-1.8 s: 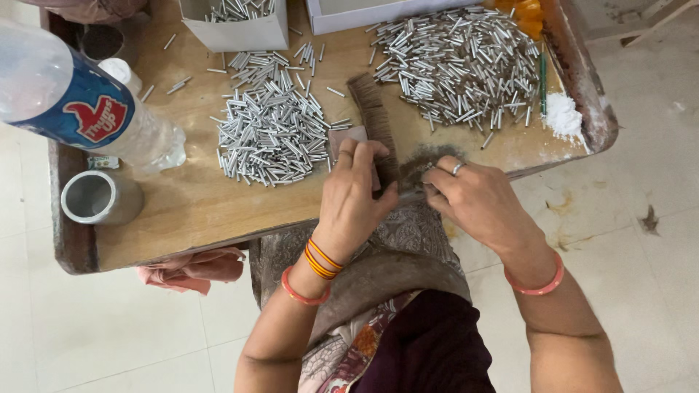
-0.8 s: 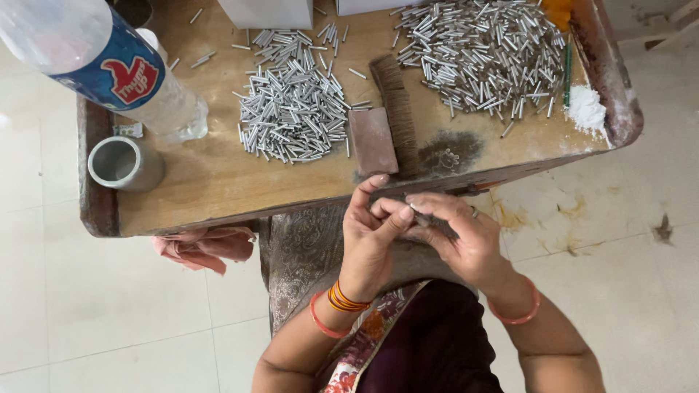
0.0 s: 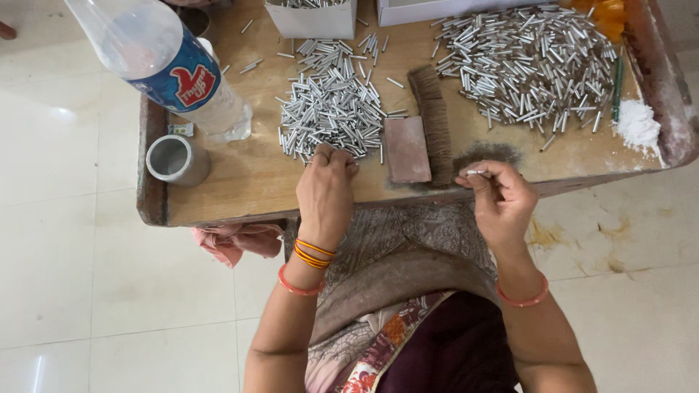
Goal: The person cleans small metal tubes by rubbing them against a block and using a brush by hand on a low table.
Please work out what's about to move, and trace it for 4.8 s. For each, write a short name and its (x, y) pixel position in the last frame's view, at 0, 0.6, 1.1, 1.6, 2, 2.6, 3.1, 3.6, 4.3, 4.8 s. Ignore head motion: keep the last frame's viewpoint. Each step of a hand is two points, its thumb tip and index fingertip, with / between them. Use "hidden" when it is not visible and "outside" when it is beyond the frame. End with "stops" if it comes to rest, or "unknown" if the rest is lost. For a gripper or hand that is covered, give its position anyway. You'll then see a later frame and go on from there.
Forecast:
small silver metal tube: hidden hidden (428, 213) (429, 217) (417, 217) (409, 215) (408, 216) (409, 218) hidden hidden
tuft of brown bristles: (463, 175) (467, 175) (452, 210) (450, 214) hidden hidden hidden hidden hidden hidden
left hand: (356, 164)/(350, 163) (369, 154)/(370, 149) (422, 220)/(413, 196) (423, 222)/(380, 190) (404, 217)/(370, 198) (398, 219)/(359, 194) (395, 220)/(353, 198) (398, 220)/(361, 198) (392, 217)/(357, 190) (427, 206)/(400, 166)
right hand: (472, 171)/(473, 169) (474, 173)/(475, 170) (446, 215)/(444, 210) (444, 217)/(444, 213) (432, 231)/(432, 203) (421, 230)/(417, 192) (413, 222)/(411, 213) (414, 225)/(413, 213) (402, 236)/(409, 195) (477, 165)/(495, 130)

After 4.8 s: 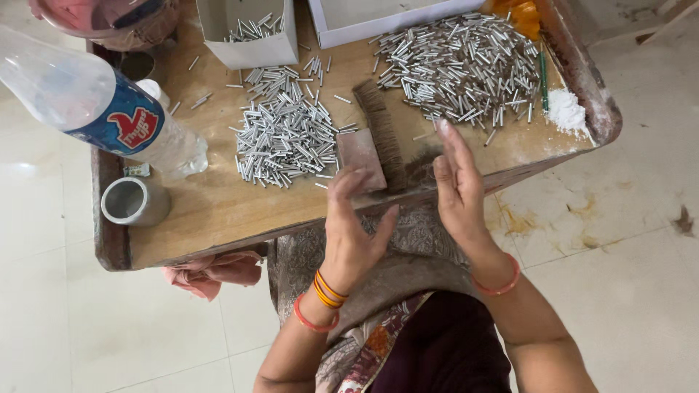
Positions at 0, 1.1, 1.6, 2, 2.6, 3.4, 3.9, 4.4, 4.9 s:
small silver metal tube: hidden hidden hidden hidden hidden (369, 207) (397, 219) (389, 222) (382, 224)
tuft of brown bristles: hidden (395, 174) (419, 175) (410, 193) (398, 223) (415, 206) (412, 213) hidden hidden
left hand: (389, 210)/(356, 177) (395, 181)/(390, 165) (398, 194)/(382, 166) (392, 227)/(378, 196) (390, 222)/(374, 190) (360, 216)/(358, 210) (388, 224)/(353, 200) (374, 222)/(341, 212) (372, 230)/(331, 212)
right hand: (431, 166)/(442, 132) (402, 181)/(402, 170) (430, 194)/(433, 180) (424, 201)/(427, 194) (400, 233)/(401, 217) (418, 206)/(420, 202) (407, 216)/(407, 212) (396, 219)/(398, 208) (387, 226)/(385, 216)

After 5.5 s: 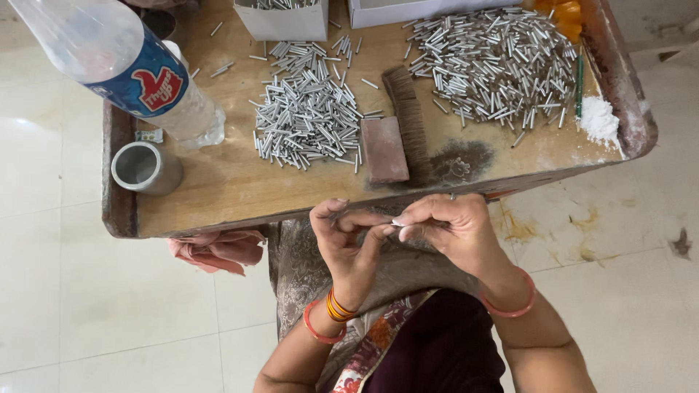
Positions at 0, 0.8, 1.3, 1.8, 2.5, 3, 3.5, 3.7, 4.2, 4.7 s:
small silver metal tube: (395, 224) (403, 211) (445, 113) stops
small silver metal tube: hidden hidden hidden hidden hidden hidden hidden hidden (390, 191) (417, 210)
tuft of brown bristles: hidden hidden hidden (418, 168) (438, 169) (435, 204) (414, 221) (421, 198) (444, 196) (434, 205)
left hand: (386, 225)/(346, 203) (391, 211)/(363, 193) (413, 186)/(399, 145) (416, 177)/(417, 155) (420, 195)/(410, 152) (431, 222)/(408, 174) (408, 216)/(394, 186) (390, 203)/(387, 192) (378, 197)/(379, 191) (410, 215)/(374, 187)
right hand: (403, 229)/(398, 219) (417, 213)/(409, 206) (462, 169)/(464, 122) (426, 179)/(423, 162) (450, 192)/(452, 174) (436, 216)/(443, 207) (422, 225)/(422, 216) (436, 202)/(437, 200) (439, 197)/(440, 193) (429, 206)/(430, 204)

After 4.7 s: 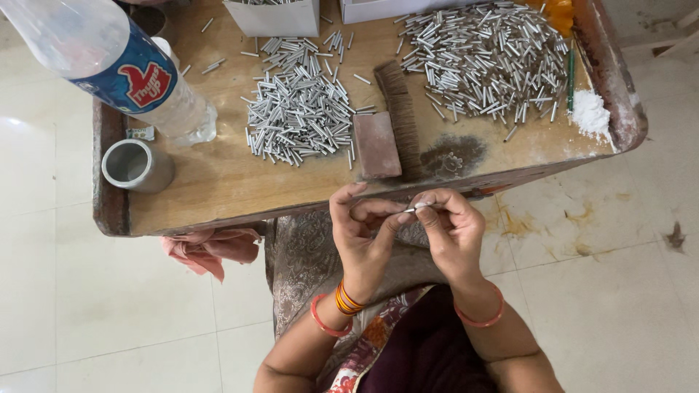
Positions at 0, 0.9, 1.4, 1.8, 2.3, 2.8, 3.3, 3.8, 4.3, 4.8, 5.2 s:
small silver metal tube: (408, 211) (391, 214) (387, 219) (410, 175) (440, 117) stops
tuft of brown bristles: hidden hidden hidden hidden hidden (412, 173) (428, 166) (432, 206) (414, 221) (443, 169) (440, 169)
left hand: (402, 215)/(366, 187) (382, 216)/(342, 196) (384, 217)/(346, 194) (405, 188)/(382, 145) (396, 180)/(405, 158) (410, 182)/(407, 167) (407, 194)/(398, 161) (423, 216)/(399, 175) (404, 216)/(391, 190) (338, 169)/(334, 162) (347, 162)/(340, 159)
right hand: (421, 206)/(421, 204) (405, 213)/(402, 205) (404, 219)/(394, 209) (449, 160)/(452, 122) (426, 186)/(424, 172) (419, 182)/(422, 169) (442, 193)/(442, 171) (431, 218)/(432, 208) (419, 219)/(420, 215) (451, 168)/(453, 166) (447, 166)/(449, 165)

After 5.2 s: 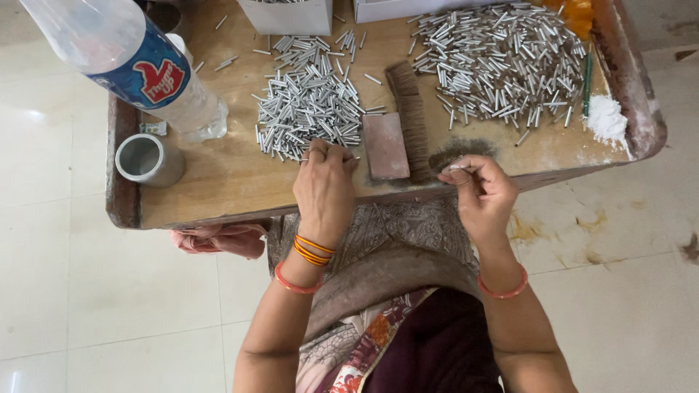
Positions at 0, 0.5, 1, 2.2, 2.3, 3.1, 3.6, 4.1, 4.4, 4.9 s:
small silver metal tube: hidden (416, 209) (410, 210) (393, 218) (393, 217) hidden hidden hidden hidden hidden
tuft of brown bristles: (449, 169) (440, 205) (429, 208) hidden hidden hidden hidden hidden hidden hidden
tuft of brown bristles: hidden hidden hidden hidden hidden hidden (423, 157) (441, 163) (426, 182) (427, 198)
left hand: (356, 160)/(349, 157) (410, 216)/(396, 190) (402, 215)/(364, 187) (388, 219)/(347, 192) (388, 216)/(351, 196) (395, 167)/(398, 145) (420, 163)/(419, 145) (418, 183)/(413, 138) (405, 200)/(393, 185) (418, 205)/(396, 176)
right hand: (456, 166)/(458, 166) (434, 210)/(433, 205) (423, 208)/(424, 206) (399, 223)/(398, 214) (407, 217)/(400, 208) (435, 168)/(437, 153) (430, 163)/(432, 152) (456, 185)/(458, 169) (446, 185)/(451, 173) (427, 213)/(431, 207)

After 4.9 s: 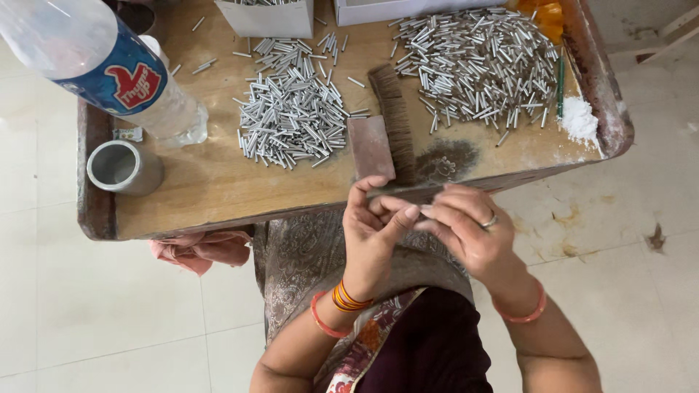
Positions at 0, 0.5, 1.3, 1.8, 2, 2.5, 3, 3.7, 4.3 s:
small silver metal tube: hidden hidden (406, 212) (400, 213) (392, 215) (382, 218) (383, 222) (395, 210) (427, 117)
tuft of brown bristles: (418, 203) (415, 189) (425, 207) hidden hidden hidden hidden hidden hidden
left hand: (409, 210)/(385, 180) (348, 187)/(345, 178) (400, 217)/(383, 190) (390, 217)/(353, 196) (380, 213)/(347, 198) (377, 217)/(337, 195) (377, 220)/(338, 198) (384, 207)/(358, 190) (390, 179)/(379, 146)
right hand: (418, 218)/(423, 212) (430, 188)/(429, 186) (422, 209)/(421, 206) (413, 211)/(419, 204) (405, 225)/(403, 204) (392, 222)/(389, 212) (391, 224)/(391, 215) (413, 205)/(407, 194) (440, 159)/(445, 122)

